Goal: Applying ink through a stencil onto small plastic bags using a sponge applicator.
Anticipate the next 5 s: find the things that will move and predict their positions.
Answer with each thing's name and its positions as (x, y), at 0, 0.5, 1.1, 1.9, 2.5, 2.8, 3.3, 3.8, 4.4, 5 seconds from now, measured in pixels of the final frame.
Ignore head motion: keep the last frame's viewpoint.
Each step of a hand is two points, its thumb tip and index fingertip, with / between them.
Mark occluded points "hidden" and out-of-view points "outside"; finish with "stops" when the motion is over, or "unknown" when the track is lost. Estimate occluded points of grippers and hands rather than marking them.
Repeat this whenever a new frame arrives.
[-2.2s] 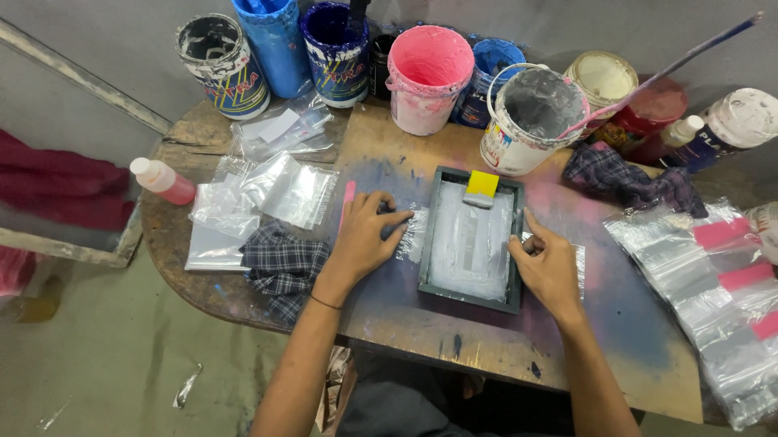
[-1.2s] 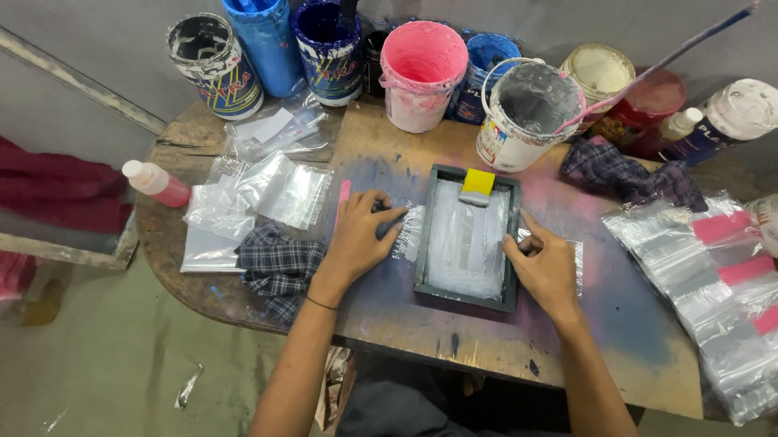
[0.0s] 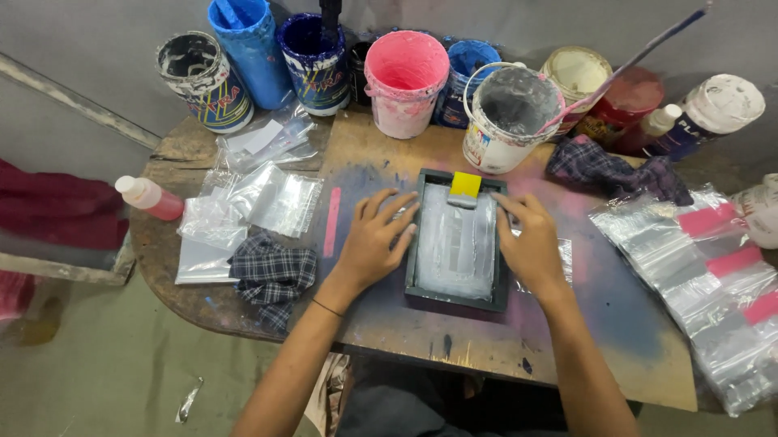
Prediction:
yellow sponge applicator: (464, 189) (462, 187) (455, 220) (479, 186) (475, 217) (472, 260) (462, 239) (461, 271) (450, 182) (435, 183)
right hand: (499, 210)/(491, 194) (471, 190)/(468, 173) (468, 228)/(459, 219) (492, 188)/(487, 184) (506, 227)/(486, 216) (500, 282)/(481, 261) (479, 249)/(471, 240) (476, 287)/(466, 284) (460, 184)/(458, 180) (445, 183)/(439, 181)

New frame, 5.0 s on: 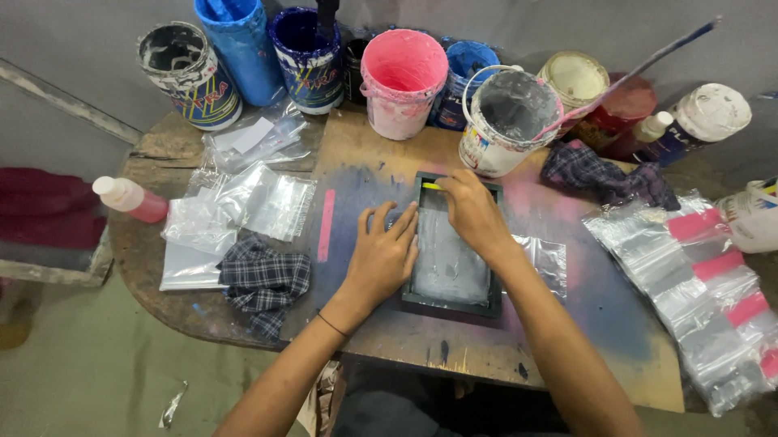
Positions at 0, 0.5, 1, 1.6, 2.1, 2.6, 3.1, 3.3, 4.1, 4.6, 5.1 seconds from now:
yellow sponge applicator: (432, 187) (430, 211) (438, 281) (455, 228) (465, 239) (453, 197) (450, 276) (461, 281) (454, 277) (471, 192) (469, 225)
right hand: (443, 188)/(437, 185) (443, 212)/(434, 213) (459, 278)/(444, 281) (467, 240)/(459, 231) (479, 247)/(472, 243) (473, 206)/(462, 201) (472, 283)/(457, 285) (485, 278)/(472, 284) (476, 286)/(460, 282) (490, 197)/(480, 195) (487, 235)/(478, 228)

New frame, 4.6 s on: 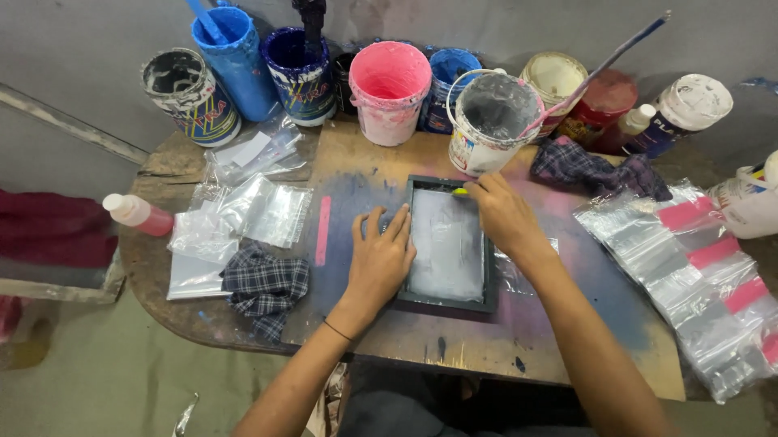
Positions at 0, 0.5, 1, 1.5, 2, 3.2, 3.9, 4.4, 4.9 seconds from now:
yellow sponge applicator: (461, 192) (461, 224) (463, 270) (449, 269) (452, 209) (451, 226) (457, 216) (447, 225) (451, 273)
right hand: (479, 196)/(469, 194) (478, 232)/(470, 227) (478, 282)/(470, 274) (465, 281)/(459, 279) (460, 213)/(456, 208) (469, 225)/(453, 224) (469, 222)/(459, 215) (465, 229)/(449, 228) (464, 276)/(453, 274)

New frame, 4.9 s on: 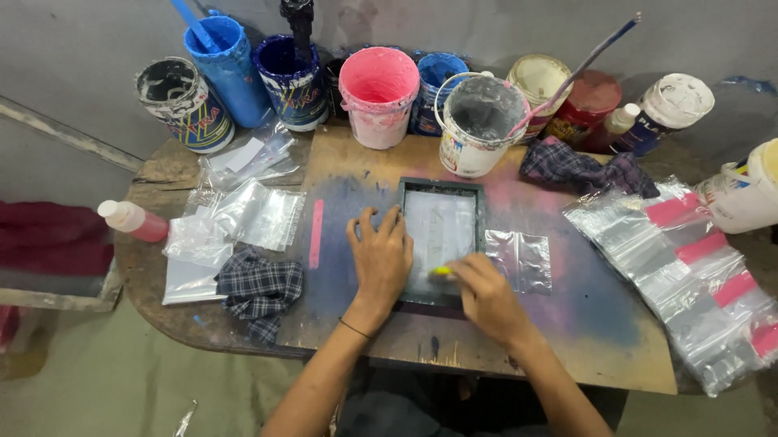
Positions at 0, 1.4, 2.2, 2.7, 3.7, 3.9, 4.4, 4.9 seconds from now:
yellow sponge applicator: (441, 272) (446, 205) (437, 204) (428, 254) (436, 231) (435, 235) (438, 208) (433, 223)
right hand: (454, 275)/(444, 273) (460, 207)/(450, 208) (446, 203)/(442, 201) (442, 256)/(430, 256) (449, 234)/(440, 228) (447, 236)/(438, 234) (450, 211)/(439, 207) (449, 225)/(435, 223)

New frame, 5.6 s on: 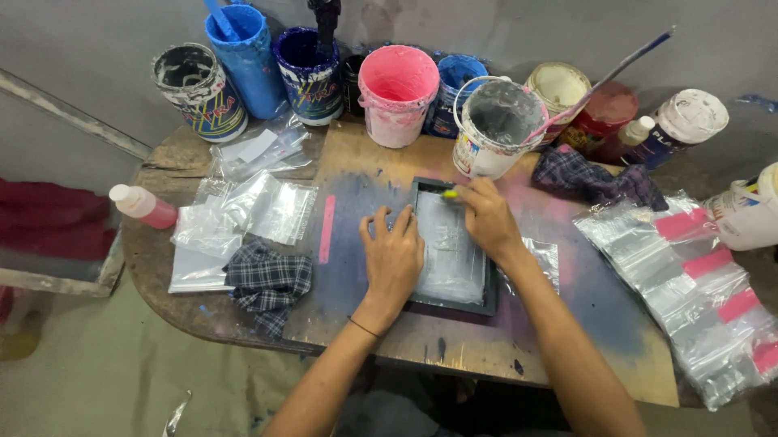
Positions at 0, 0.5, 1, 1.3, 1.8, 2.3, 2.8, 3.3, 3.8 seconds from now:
yellow sponge applicator: (450, 194) (445, 272) (452, 221) (450, 229) (447, 247) (448, 245) (450, 197) (447, 282) (444, 239)
right hand: (463, 195)/(454, 194) (463, 277)/(449, 277) (460, 224)/(456, 216) (462, 234)/(454, 229) (460, 250)/(451, 246) (462, 249)/(454, 243) (457, 198)/(451, 197) (462, 283)/(447, 279) (457, 243)/(449, 238)

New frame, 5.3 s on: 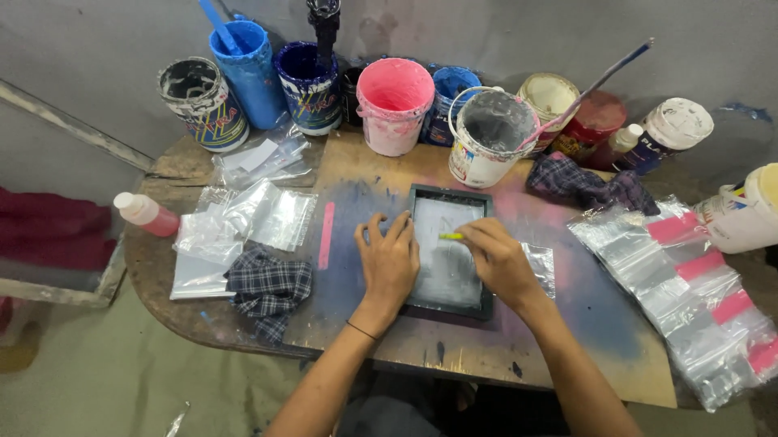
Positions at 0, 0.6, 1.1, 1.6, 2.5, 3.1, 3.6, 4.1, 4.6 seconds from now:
yellow sponge applicator: (451, 235) (457, 255) (453, 209) (456, 288) (442, 250) (443, 225) (453, 257) (430, 236) (459, 259)
right hand: (464, 238)/(452, 233) (472, 265)/(461, 256) (471, 212)/(456, 211) (476, 300)/(462, 284) (461, 253)/(445, 251) (453, 230)/(447, 227) (469, 265)/(458, 259) (451, 241)/(435, 238) (486, 255)/(463, 254)

